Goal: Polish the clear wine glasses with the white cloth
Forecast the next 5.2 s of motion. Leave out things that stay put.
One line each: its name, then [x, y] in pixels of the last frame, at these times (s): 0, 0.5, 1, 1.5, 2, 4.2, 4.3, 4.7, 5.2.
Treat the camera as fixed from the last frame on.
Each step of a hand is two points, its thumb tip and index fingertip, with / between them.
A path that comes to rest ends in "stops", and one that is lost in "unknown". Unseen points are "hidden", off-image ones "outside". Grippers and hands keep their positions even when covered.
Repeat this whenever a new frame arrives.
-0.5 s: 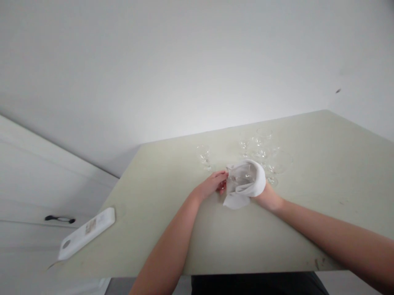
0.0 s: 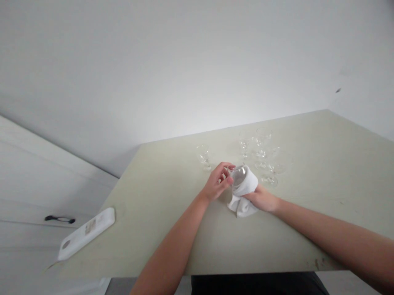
white cloth: [244, 190] [245, 191] [245, 192] [240, 204] [235, 216] [250, 185] [248, 187] [245, 184] [246, 182]
clear wine glass: [237, 176] [233, 174] [230, 174] [221, 165] [232, 167] [248, 154] stops
clear wine glass: [204, 157] [204, 157] [204, 157] [204, 157] [204, 157] [236, 184] [237, 182] stops
left hand: [235, 178]/[235, 169] [233, 178]/[235, 164] [235, 182]/[239, 166] [229, 173]/[226, 158] [243, 174]/[233, 155] [228, 184]/[230, 176] [229, 187]/[229, 177] [214, 169]/[219, 182] [214, 163]/[225, 173]
right hand: [235, 194]/[229, 183] [235, 196]/[233, 195] [235, 195]/[236, 195] unknown

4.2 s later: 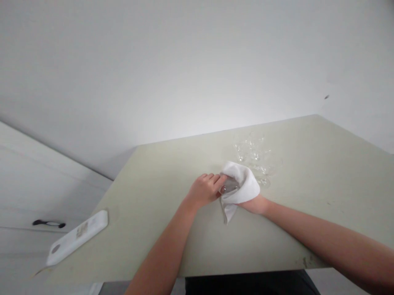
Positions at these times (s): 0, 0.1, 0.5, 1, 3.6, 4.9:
white cloth: [243, 187] [240, 188] [238, 186] [239, 184] [235, 186] [239, 206]
clear wine glass: [229, 186] [229, 183] [227, 183] [226, 182] [218, 181] [228, 192]
left hand: [222, 186]/[224, 178] [222, 189]/[222, 179] [208, 171]/[213, 184] [208, 165]/[219, 175] [194, 169]/[194, 182] [206, 176]/[209, 187]
right hand: [228, 202]/[223, 181] [228, 193]/[225, 178] [228, 192]/[226, 182] [227, 193]/[226, 180] [242, 176]/[235, 183] [229, 191]/[228, 189]

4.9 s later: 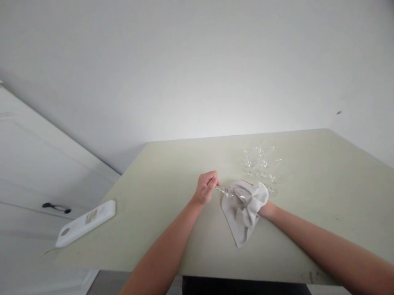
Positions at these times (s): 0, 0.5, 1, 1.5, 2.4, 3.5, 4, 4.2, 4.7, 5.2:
left hand: [216, 177]/[217, 188] [217, 179]/[219, 191] [219, 185]/[218, 194] [218, 181]/[219, 193] [218, 179]/[216, 193] [220, 178]/[218, 191] stops
right hand: [237, 195]/[235, 193] [238, 200]/[237, 197] [238, 200]/[243, 200] stops

